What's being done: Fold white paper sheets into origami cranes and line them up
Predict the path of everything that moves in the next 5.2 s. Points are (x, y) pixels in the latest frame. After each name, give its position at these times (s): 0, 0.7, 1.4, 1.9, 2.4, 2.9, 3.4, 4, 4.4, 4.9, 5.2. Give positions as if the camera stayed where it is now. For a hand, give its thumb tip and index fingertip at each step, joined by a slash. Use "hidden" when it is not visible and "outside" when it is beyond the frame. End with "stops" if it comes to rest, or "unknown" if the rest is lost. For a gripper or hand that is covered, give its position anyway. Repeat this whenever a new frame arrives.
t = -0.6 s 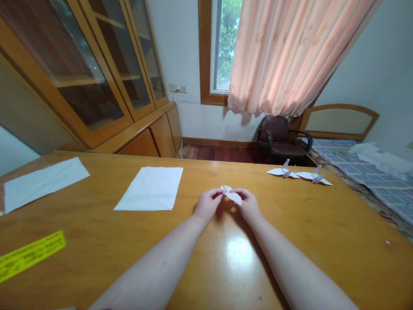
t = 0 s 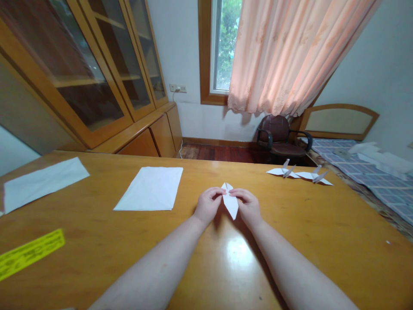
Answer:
partly folded white paper crane: (229, 200) (229, 187) (229, 186) (225, 193) (225, 196) (223, 201) stops
left hand: (222, 196)/(226, 195) (227, 196)/(228, 196) (228, 195)/(225, 188) (225, 193)/(222, 186) (227, 194)/(226, 195) (222, 190)/(223, 192) (220, 189)/(218, 186) (221, 190)/(220, 189) (219, 189)/(220, 190) (214, 188)/(216, 186) (217, 189)/(217, 186)
right hand: (232, 198)/(230, 197) (233, 195)/(230, 200) (230, 195)/(235, 194) (227, 198)/(228, 194) (227, 196)/(230, 203) (225, 201)/(228, 205) stops

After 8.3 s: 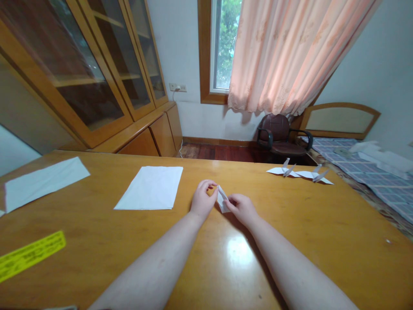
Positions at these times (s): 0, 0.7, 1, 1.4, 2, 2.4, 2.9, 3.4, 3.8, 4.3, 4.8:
partly folded white paper crane: (223, 201) (222, 202) (222, 202) (222, 203) (223, 203) (224, 201) (225, 198) (225, 192) (228, 187) (229, 187) (222, 188)
left hand: (216, 189)/(217, 186) (216, 191)/(218, 190) (215, 189)/(217, 190) (216, 190)/(217, 190) (210, 183)/(210, 183) (217, 186)/(217, 185) (220, 189)/(218, 181) (224, 193)/(221, 182) (225, 194)/(225, 186) (227, 196)/(223, 185) (228, 197)/(218, 189)
right hand: (226, 202)/(228, 207) (225, 203)/(227, 208) (224, 203)/(227, 209) (224, 204)/(227, 209) (225, 202)/(226, 207) (227, 199)/(227, 204) (227, 198)/(228, 202) (227, 198)/(226, 193) (230, 194)/(232, 182) (231, 193)/(233, 192) (225, 202)/(223, 195)

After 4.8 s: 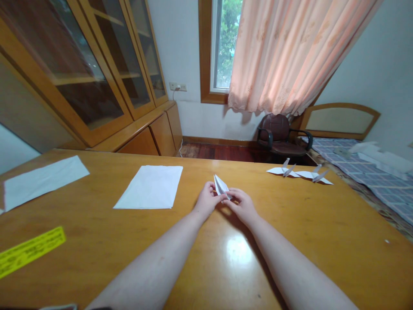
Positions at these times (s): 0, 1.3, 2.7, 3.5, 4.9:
partly folded white paper crane: (221, 188) (223, 189) (230, 198) (232, 200) (227, 186)
left hand: (228, 196)/(217, 188) (224, 193)/(216, 179) (229, 195)/(228, 195) (231, 202)/(231, 205) (225, 193)/(223, 179)
right hand: (225, 201)/(223, 195) (227, 198)/(225, 190) (230, 193)/(227, 196) (231, 194)/(230, 194) (232, 192)/(232, 185)

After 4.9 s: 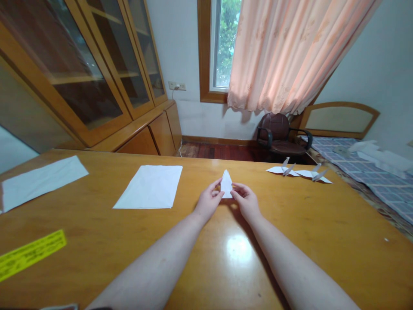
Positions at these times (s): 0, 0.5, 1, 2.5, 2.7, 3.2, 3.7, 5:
left hand: (225, 193)/(222, 179) (226, 193)/(224, 185) (225, 193)/(224, 192) (225, 194)/(224, 188) (225, 195)/(226, 194) (224, 193)/(225, 195) (223, 192)/(222, 191) (225, 194)/(226, 184)
right hand: (231, 192)/(232, 185) (232, 191)/(232, 183) (230, 196)/(227, 193) (228, 194)/(227, 197) (227, 195)/(228, 199) (229, 195)/(228, 201) (231, 194)/(228, 197) (229, 194)/(230, 189)

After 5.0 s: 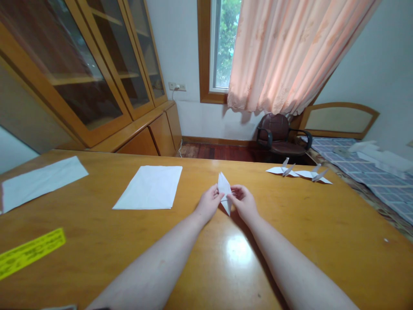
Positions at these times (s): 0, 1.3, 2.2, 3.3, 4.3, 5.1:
left hand: (225, 195)/(226, 185) (226, 193)/(225, 192) (223, 194)/(220, 193) (225, 193)/(224, 195) (228, 196)/(226, 199) (226, 193)/(224, 197)
right hand: (228, 195)/(230, 189) (229, 195)/(229, 190) (228, 195)/(228, 194) (224, 200)/(225, 202) (228, 196)/(231, 205) (230, 192)/(230, 198)

